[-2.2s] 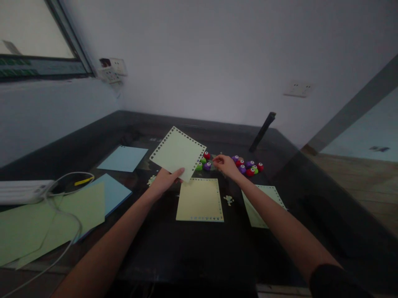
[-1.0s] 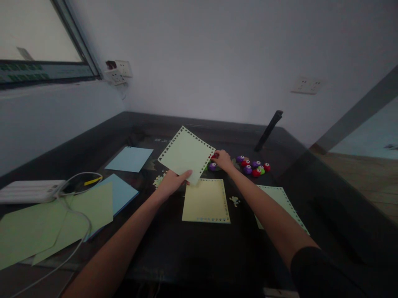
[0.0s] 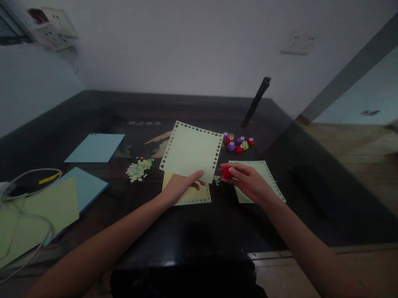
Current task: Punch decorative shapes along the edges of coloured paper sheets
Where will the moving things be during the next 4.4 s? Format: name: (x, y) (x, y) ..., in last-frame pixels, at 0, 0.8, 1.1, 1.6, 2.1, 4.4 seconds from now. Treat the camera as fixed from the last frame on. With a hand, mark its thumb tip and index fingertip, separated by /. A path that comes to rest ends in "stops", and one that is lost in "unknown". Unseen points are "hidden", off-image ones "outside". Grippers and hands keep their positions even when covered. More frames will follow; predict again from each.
pale green paper sheet with punched border: (192, 151) (196, 157) (197, 156) (200, 162) hidden hidden
left hand: (203, 172)/(204, 170) (207, 176)/(207, 191) (208, 178)/(208, 192) (209, 181)/(208, 195) unknown
right hand: (229, 169)/(223, 166) (225, 176)/(221, 171) (223, 177)/(221, 171) (218, 183)/(217, 176) stops

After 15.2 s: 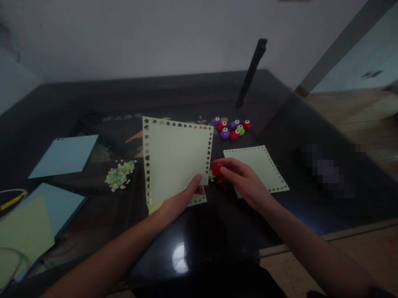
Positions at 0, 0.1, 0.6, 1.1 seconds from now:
small red craft punch: (218, 169) (218, 168) (227, 160) (255, 131)
right hand: (219, 168)/(215, 163) (221, 166)/(215, 163) (223, 168)/(223, 155) (252, 134)/(254, 130)

